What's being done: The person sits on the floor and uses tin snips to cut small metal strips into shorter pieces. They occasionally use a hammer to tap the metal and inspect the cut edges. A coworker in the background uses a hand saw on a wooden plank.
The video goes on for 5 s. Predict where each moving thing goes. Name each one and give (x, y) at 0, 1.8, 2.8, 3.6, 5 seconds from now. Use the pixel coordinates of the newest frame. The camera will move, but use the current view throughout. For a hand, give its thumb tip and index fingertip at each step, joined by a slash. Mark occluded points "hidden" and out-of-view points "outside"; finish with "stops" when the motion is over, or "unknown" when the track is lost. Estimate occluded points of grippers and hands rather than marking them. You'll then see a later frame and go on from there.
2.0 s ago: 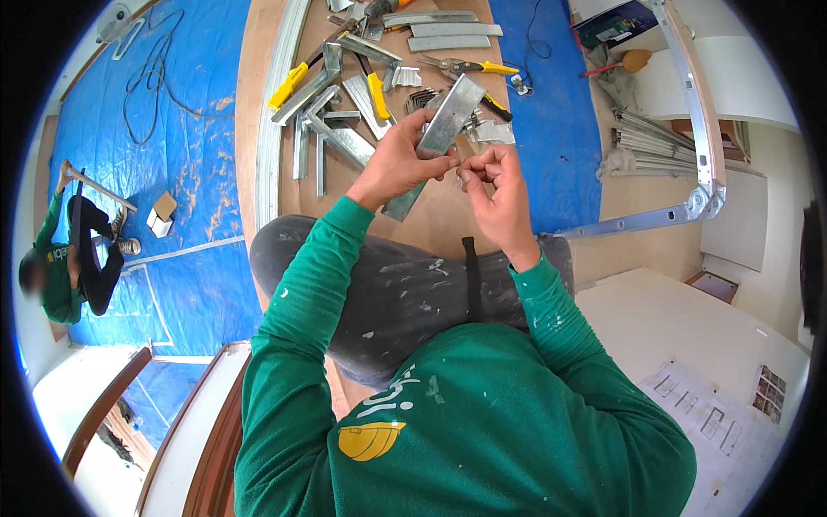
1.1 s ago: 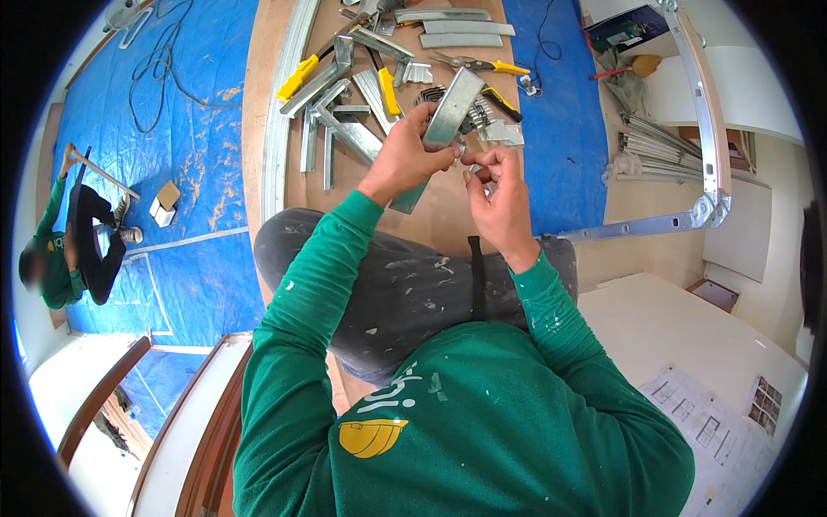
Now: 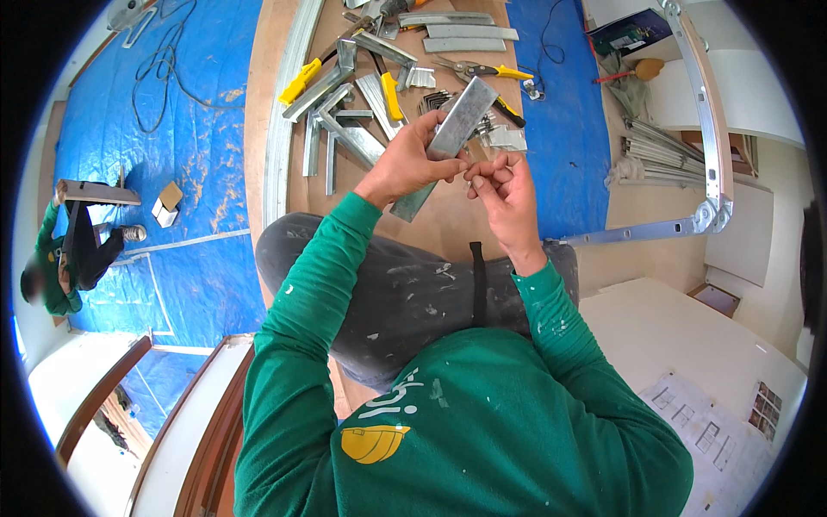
galvanized metal channel strip: (442, 147) (439, 152) (440, 149) (424, 135) (410, 125)
yellow and black tin snips: (485, 70) (485, 70) (485, 70) (485, 70) (506, 86)
left hand: (467, 167)/(462, 131) (464, 175)/(462, 132) (463, 172)/(462, 129) (447, 148)/(440, 119) (431, 124)/(424, 106)
right hand: (475, 176)/(492, 164) (473, 186)/(485, 164) (472, 183)/(483, 161) (481, 160)/(491, 145) (525, 113)/(527, 86)

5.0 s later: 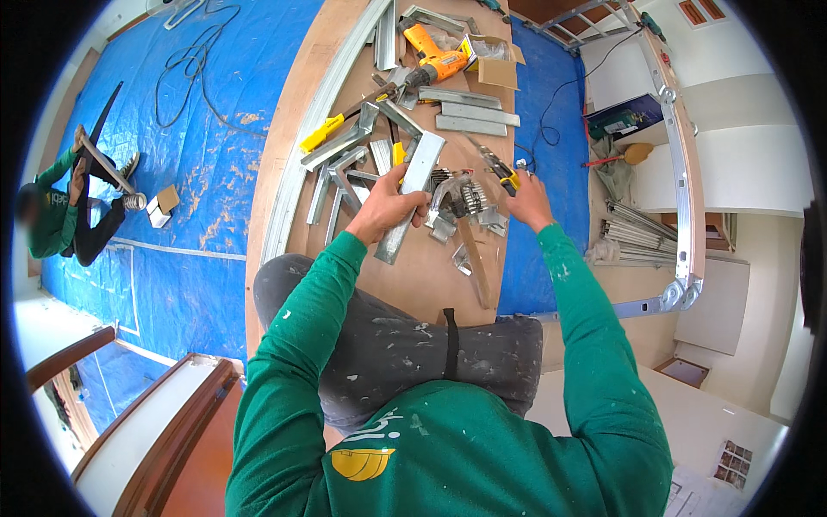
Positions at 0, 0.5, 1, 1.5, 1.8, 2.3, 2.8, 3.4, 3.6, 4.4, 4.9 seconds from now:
galvanized metal channel strip: (410, 196) (422, 215) (431, 231) (431, 234) (431, 235) (431, 236) (432, 238) (432, 238) (432, 239) (434, 248) (434, 250)
yellow and black tin snips: (499, 168) (487, 272) (479, 283) (481, 283) (481, 285) (479, 286) stops
left hand: (429, 199)/(425, 180) (441, 231)/(447, 210) (457, 250)/(455, 233) (461, 252)/(456, 242) (461, 251)/(455, 244) (463, 248)/(450, 247) (464, 251)/(449, 251) (465, 251)/(449, 250) (467, 252)/(451, 251) (470, 262)/(456, 257) (466, 269)/(454, 262)
right hand: (512, 195)/(517, 169) (488, 302)/(493, 266) (473, 307)/(483, 271) (475, 303)/(489, 272) (474, 304)/(489, 275) (472, 304)/(488, 277) (472, 303)/(486, 279) (472, 303)/(486, 278) (471, 302)/(483, 279) (472, 304)/(481, 300) (472, 308)/(485, 306)

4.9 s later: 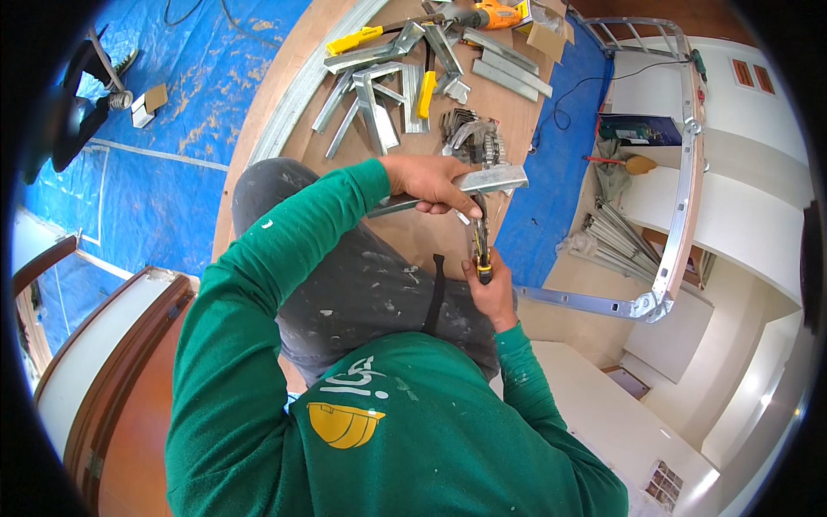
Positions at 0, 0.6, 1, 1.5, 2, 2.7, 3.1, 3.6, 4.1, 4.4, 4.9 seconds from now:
left hand: (481, 217)/(465, 208) (468, 215)/(461, 203) (463, 208)/(458, 198) (458, 207)/(454, 198) (459, 209)/(462, 205) (467, 203)/(454, 189) (457, 203)/(451, 195) (458, 196)/(452, 185) (453, 201)/(449, 190) (453, 205)/(450, 193) (444, 196)/(439, 185)
right hand: (465, 261)/(477, 262) (459, 262)/(469, 261) (464, 260)/(473, 258) (463, 267)/(473, 266) (468, 268)/(482, 272) (477, 254)/(490, 261) (472, 260)/(482, 267) (474, 263)/(485, 267) (475, 275)/(485, 280) (476, 277)/(488, 285) (461, 270)/(470, 274)

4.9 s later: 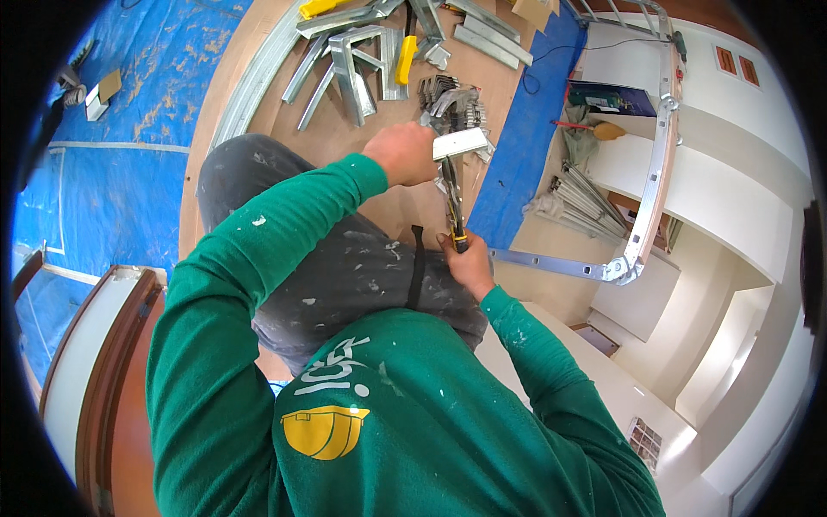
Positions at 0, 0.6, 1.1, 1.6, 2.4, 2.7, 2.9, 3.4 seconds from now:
galvanized metal channel strip: (426, 153) (422, 128) (424, 132) (420, 134) (508, 234) (543, 281) (531, 295) (506, 307)
yellow and black tin snips: (455, 212) (454, 224) (455, 232) (463, 249) (475, 256) (486, 267) (487, 270) (492, 279)
left hand: (423, 166)/(417, 153) (429, 144)/(418, 127) (437, 150)/(431, 123) (442, 143)/(444, 131) (499, 246)/(529, 217) (527, 283)/(569, 273) (518, 300)/(550, 291) (489, 311)/(530, 304)
right hand: (440, 239)/(448, 242) (445, 253)/(466, 233) (443, 260)/(460, 244) (450, 276)/(455, 261) (458, 282)/(470, 264) (471, 287)/(497, 261) (472, 283)/(502, 259) (477, 280)/(522, 265)

